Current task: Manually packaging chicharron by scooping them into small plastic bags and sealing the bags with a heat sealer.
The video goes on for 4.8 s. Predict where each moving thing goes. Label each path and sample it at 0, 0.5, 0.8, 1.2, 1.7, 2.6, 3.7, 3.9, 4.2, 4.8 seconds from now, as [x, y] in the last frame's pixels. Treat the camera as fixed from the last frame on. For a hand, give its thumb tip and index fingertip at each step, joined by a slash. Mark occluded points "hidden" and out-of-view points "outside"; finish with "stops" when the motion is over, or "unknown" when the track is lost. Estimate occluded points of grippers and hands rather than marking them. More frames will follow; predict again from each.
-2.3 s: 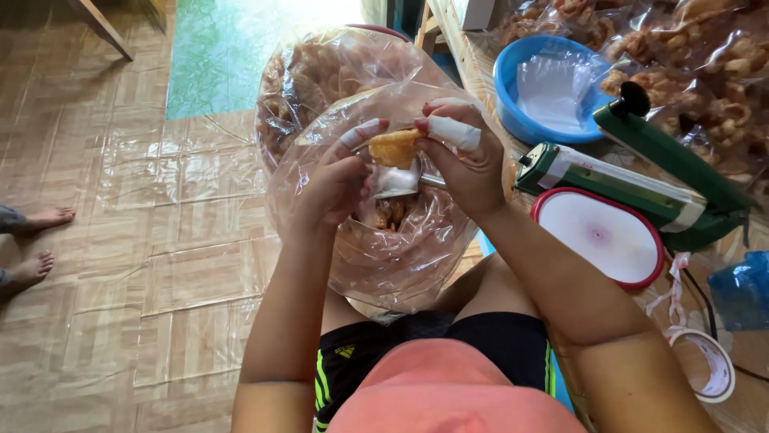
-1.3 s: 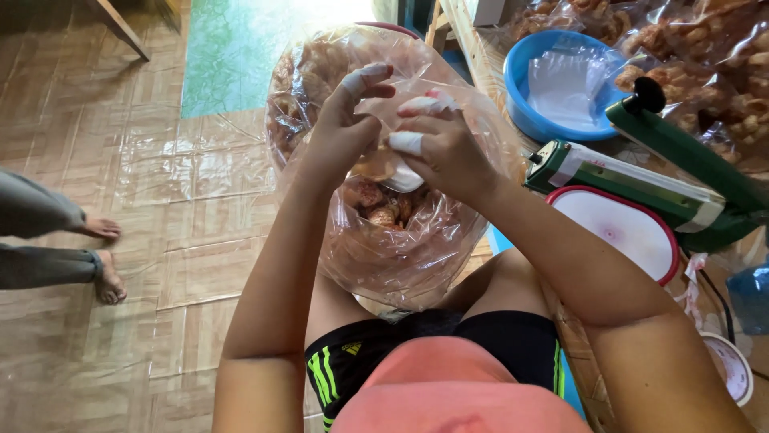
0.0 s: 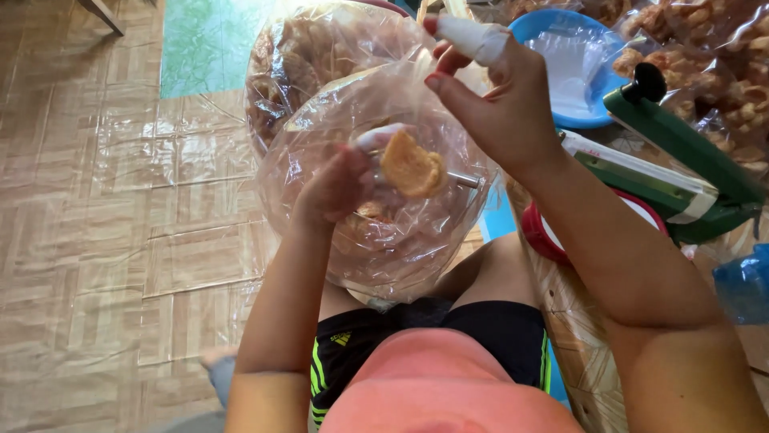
small clear plastic bag: [411, 144] [365, 144] [284, 150] [276, 167] [352, 165] [330, 159] [282, 173] [275, 178] [277, 179] [290, 178]
flat golden chicharron piece: [410, 162] [357, 156] [266, 156] [265, 175] [338, 176] [316, 172] [273, 182] [264, 186] [267, 189] [281, 186]
flat golden chicharron piece: hidden hidden hidden hidden [449, 121] [333, 160] hidden hidden hidden hidden
left hand: [346, 145]/[401, 134] [327, 182]/[349, 149] [253, 196]/[258, 159] [241, 210]/[250, 182] [310, 196]/[315, 175] [286, 190]/[295, 155] [256, 201]/[256, 180] [248, 206]/[249, 185] [252, 208]/[252, 186] [266, 208]/[263, 187]
right hand: [432, 84]/[429, 26] [404, 80]/[409, 25] [389, 145]/[385, 124] [364, 167]/[362, 168] [480, 128]/[480, 80] [393, 122]/[384, 61] [349, 143]/[351, 143] [350, 148]/[348, 144] [357, 145]/[359, 147] [346, 158]/[347, 127]

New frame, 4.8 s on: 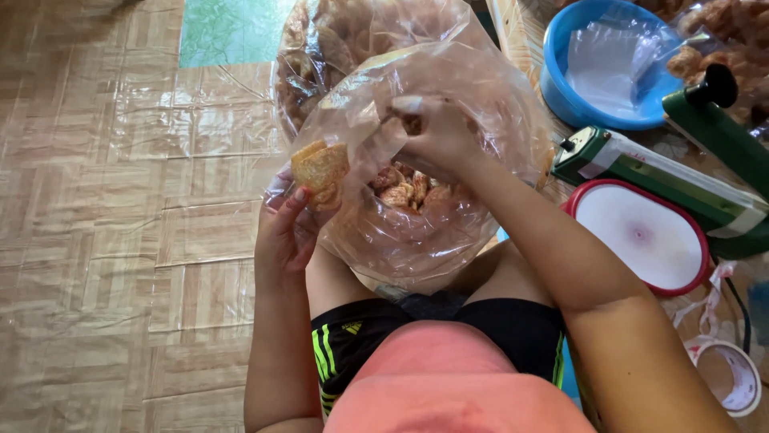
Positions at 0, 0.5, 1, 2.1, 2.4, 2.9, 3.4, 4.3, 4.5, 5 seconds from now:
small clear plastic bag: [329, 162] [344, 158] [343, 158] [323, 169] [328, 171] [488, 192] [624, 227] outside outside [761, 230]
flat golden chicharron piece: [320, 170] [331, 165] [332, 166] [310, 178] [315, 181] [463, 193] [610, 228] hidden hidden hidden
curled reddish chicharron piece: [410, 123] [435, 88] [405, 120] [346, 147] [352, 150] [507, 190] hidden hidden hidden hidden
curled golden chicharron piece: hidden hidden hidden hidden hidden [581, 166] [680, 215] hidden hidden hidden
left hand: [303, 191]/[301, 169] [314, 189]/[314, 163] [314, 191]/[315, 153] [296, 198]/[293, 174] [304, 202]/[297, 176] [453, 216]/[455, 172] [589, 235]/[604, 208] [713, 274]/[745, 189] [741, 272]/[750, 173] outside
right hand: [386, 145]/[390, 113] [454, 95]/[457, 51] [431, 138]/[425, 71] [371, 176]/[374, 174] [405, 167]/[416, 158] [603, 157]/[626, 78] [695, 243]/[754, 158] outside outside outside

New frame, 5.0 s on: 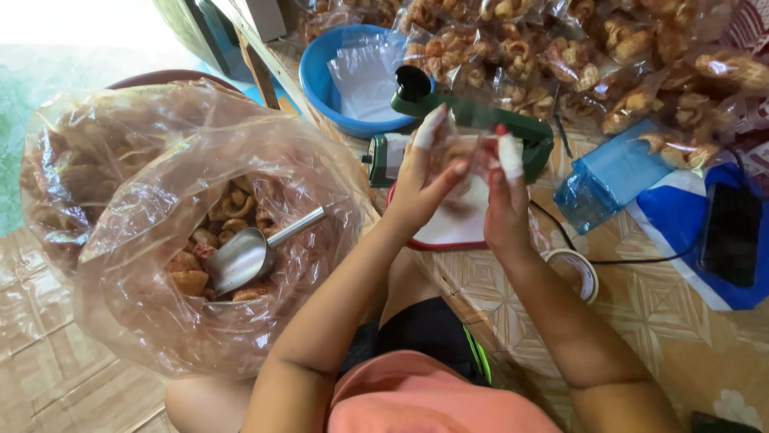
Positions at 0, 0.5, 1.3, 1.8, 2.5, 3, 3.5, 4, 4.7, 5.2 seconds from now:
small clear plastic bag: [459, 162] [457, 181] [427, 162] [385, 164] [460, 189] [462, 181] [457, 177] [466, 171] [458, 168] [450, 238]
green heat sealer: [469, 135] [469, 135] [469, 135] [469, 135] [469, 135] [469, 135] [460, 117] [470, 115] [474, 132] [461, 131]
left hand: [469, 167]/[442, 109] [471, 157]/[463, 123] [390, 129]/[376, 99] [321, 145]/[311, 119] [412, 125]/[413, 121] [420, 116]/[431, 111] [448, 59]/[421, 82] [450, 49]/[426, 63] [451, 46]/[427, 66] [403, 24]/[396, 42]
right hand: [499, 173]/[503, 131] [468, 145]/[487, 107] [460, 125]/[460, 100] [369, 92]/[342, 91] [471, 124]/[455, 115] [472, 115]/[454, 109] [458, 105]/[460, 109] [506, 137]/[504, 119] [465, 176]/[462, 139] [470, 261]/[440, 214]

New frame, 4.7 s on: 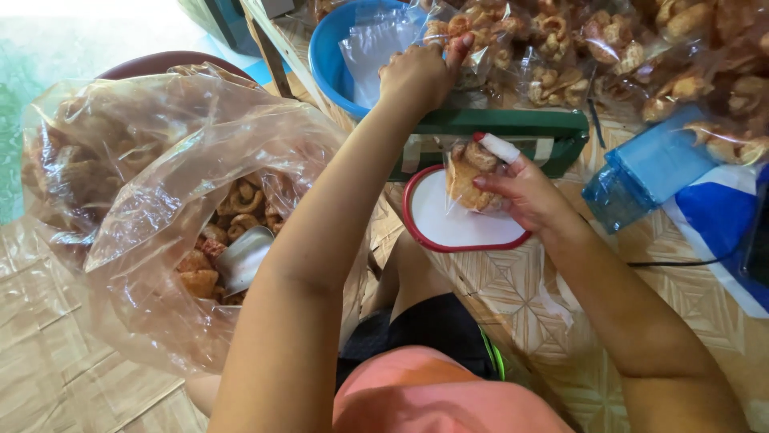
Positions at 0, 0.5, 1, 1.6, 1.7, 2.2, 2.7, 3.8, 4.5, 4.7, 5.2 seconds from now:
small clear plastic bag: [473, 177] [466, 260] hidden hidden hidden hidden hidden hidden hidden hidden hidden
small clear plastic bag: hidden hidden hidden [362, 134] [376, 167] [218, 194] [85, 282] [25, 287] [143, 260] [162, 232] [176, 238]
metal scoop: [246, 259] [246, 259] [246, 259] [246, 259] [246, 259] [246, 259] [231, 224] [220, 272] [251, 211] [251, 198] [229, 201]
green heat sealer: [493, 138] [473, 136] stops
portion of chicharron pieces: hidden hidden hidden hidden hidden hidden hidden [209, 281] [264, 209] [264, 198] [233, 203]
left hand: [469, 42]/[439, 61] [413, 15]/[405, 34] [395, 124]/[388, 120] [341, 145]/[363, 112] [333, 182]/[352, 160] [167, 241]/[158, 221] [39, 299]/[26, 287] outside [90, 284]/[99, 247] [123, 263]/[127, 231] [162, 244]/[171, 224]
right hand: [482, 186]/[478, 143] [488, 286]/[454, 233] unknown

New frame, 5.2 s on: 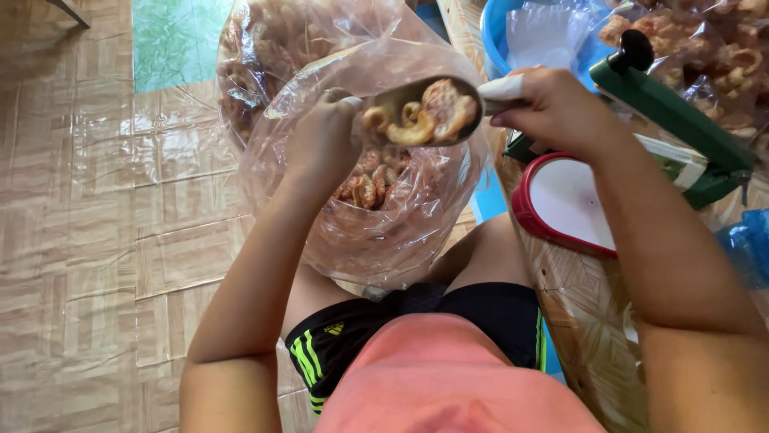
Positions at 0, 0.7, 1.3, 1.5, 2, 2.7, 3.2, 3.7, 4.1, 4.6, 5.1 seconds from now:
small clear plastic bag: [358, 130] [375, 149] [379, 155] [381, 159] [346, 145] [455, 142] [634, 150] [663, 175] [659, 185] [586, 144] [588, 178]
metal scoop: [421, 113] [416, 130] [418, 125] [420, 124] [439, 106] [367, 138] stops
portion of chicharron pieces: [421, 117] [404, 132] [395, 136] [392, 146] [346, 149] [454, 148] [630, 153] [660, 178] [651, 194] [587, 148] [588, 178]
left hand: [347, 130]/[359, 116] [383, 163]/[387, 136] [380, 163]/[390, 141] [375, 168]/[383, 135] [326, 135]/[331, 106] [451, 63]/[486, 54] [621, 178]/[612, 122] [657, 163]/[670, 116] [690, 155]/[701, 124] [512, 106]/[503, 79] [555, 106]/[561, 81]
right hand: [502, 125]/[483, 98] [476, 116]/[467, 119] [453, 88]/[463, 81] [453, 81]/[460, 72] [505, 98]/[487, 90] [486, 121]/[495, 78] [662, 180]/[670, 138] [680, 187]/[713, 154] [687, 159]/[734, 131] [616, 70]/[598, 42] [627, 99]/[613, 97]

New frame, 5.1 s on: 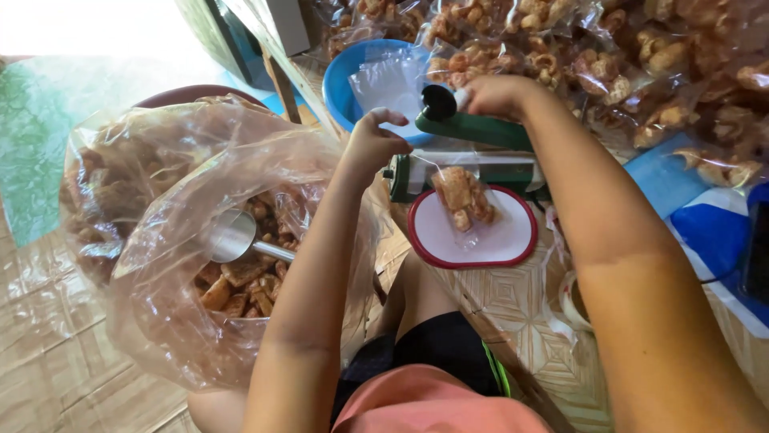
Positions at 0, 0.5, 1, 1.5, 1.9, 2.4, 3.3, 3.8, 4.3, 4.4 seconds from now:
small clear plastic bag: [461, 196] [487, 208] [481, 203] [485, 201] [491, 199] [487, 197] hidden hidden hidden hidden
small clear plastic bag: hidden hidden hidden hidden hidden hidden hidden [386, 94] [151, 162] [115, 201]
metal scoop: [232, 236] [232, 236] [232, 236] [232, 236] [232, 236] [232, 236] [232, 236] [232, 236] [219, 226] [215, 228]
green heat sealer: [469, 154] [469, 154] [469, 154] [507, 155] [511, 155] [508, 161] [481, 150] stops
portion of chicharron pieces: [461, 196] [487, 208] [481, 203] [485, 201] [491, 199] [487, 197] hidden hidden hidden hidden
left hand: [405, 148]/[402, 125] [443, 137]/[451, 132] [440, 141]/[444, 126] [475, 84]/[442, 88] [480, 76]/[453, 87] [481, 78]/[456, 92] [418, 143]/[417, 146] [365, 106]/[375, 77] [104, 188]/[90, 163] [63, 224]/[36, 204]
right hand: [466, 120]/[456, 120] [489, 149]/[475, 143] [488, 140]/[482, 139] [489, 128]/[488, 126] [523, 202]/[525, 183] [494, 211]/[499, 168] [677, 173]/[736, 130] [470, 264]/[479, 220] [273, 247]/[276, 234] [272, 228]/[270, 223]

